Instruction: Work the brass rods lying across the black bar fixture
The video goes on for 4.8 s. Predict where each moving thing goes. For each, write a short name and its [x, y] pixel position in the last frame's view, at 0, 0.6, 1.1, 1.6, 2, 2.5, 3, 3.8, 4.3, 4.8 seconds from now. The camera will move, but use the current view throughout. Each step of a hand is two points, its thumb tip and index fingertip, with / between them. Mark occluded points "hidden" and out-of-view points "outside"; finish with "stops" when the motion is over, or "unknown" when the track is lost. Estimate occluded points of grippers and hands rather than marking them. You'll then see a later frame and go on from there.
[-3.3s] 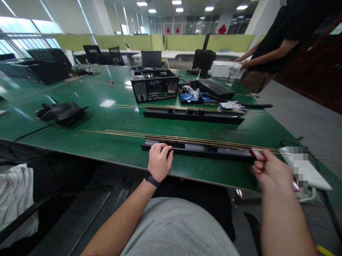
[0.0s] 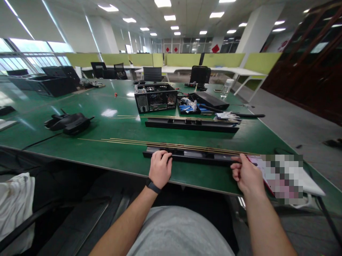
long thin brass rod: [186, 149] [185, 149] [183, 149] [183, 149] [183, 149] [177, 148] [171, 148] [199, 150] [186, 149] [172, 148]

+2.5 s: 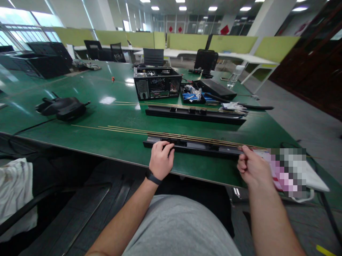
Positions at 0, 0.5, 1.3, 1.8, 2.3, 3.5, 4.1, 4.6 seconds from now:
long thin brass rod: [180, 139] [174, 138] [203, 142] [190, 140] [175, 139] [169, 138] [187, 140] [188, 141]

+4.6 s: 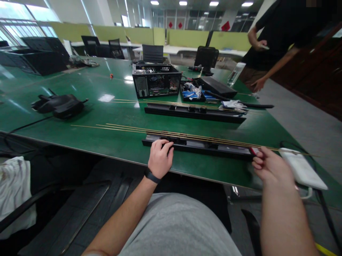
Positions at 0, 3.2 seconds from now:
long thin brass rod: [187, 139] [202, 141]
right hand: [256, 148]/[261, 150] [246, 146]/[250, 148]

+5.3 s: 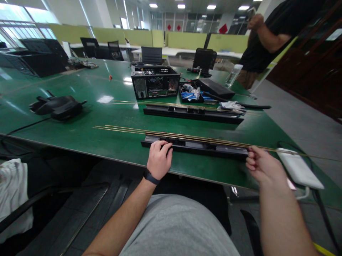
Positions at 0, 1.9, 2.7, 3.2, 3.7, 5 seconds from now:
long thin brass rod: [205, 142] [192, 141] [179, 138] [195, 140] [212, 143] [172, 138]
right hand: [249, 148]/[253, 150] [241, 145]/[243, 149] [227, 142]/[230, 147] [251, 148]/[255, 150] [272, 152]/[280, 152] [219, 141]/[223, 146]

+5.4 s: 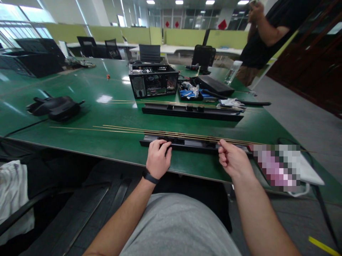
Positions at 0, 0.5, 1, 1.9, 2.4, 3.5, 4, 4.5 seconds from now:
long thin brass rod: [167, 137] [167, 136] [164, 136] [192, 139] [187, 139] [182, 138] [205, 140] [181, 138]
right hand: [219, 137]/[222, 144] [219, 137]/[224, 144] [217, 136]/[223, 144] [268, 150]/[274, 149] [259, 147]/[262, 148] [253, 145]/[256, 147] [283, 153]/[292, 152] [250, 144]/[253, 147]

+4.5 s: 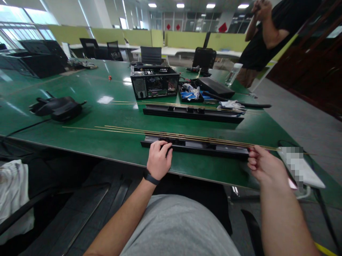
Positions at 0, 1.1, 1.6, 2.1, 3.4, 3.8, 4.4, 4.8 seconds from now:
long thin brass rod: [182, 139] [173, 138] [177, 138] [181, 139] hidden [197, 141] [167, 138] [168, 137]
right hand: [251, 146]/[253, 149] [238, 143]/[240, 147] unknown

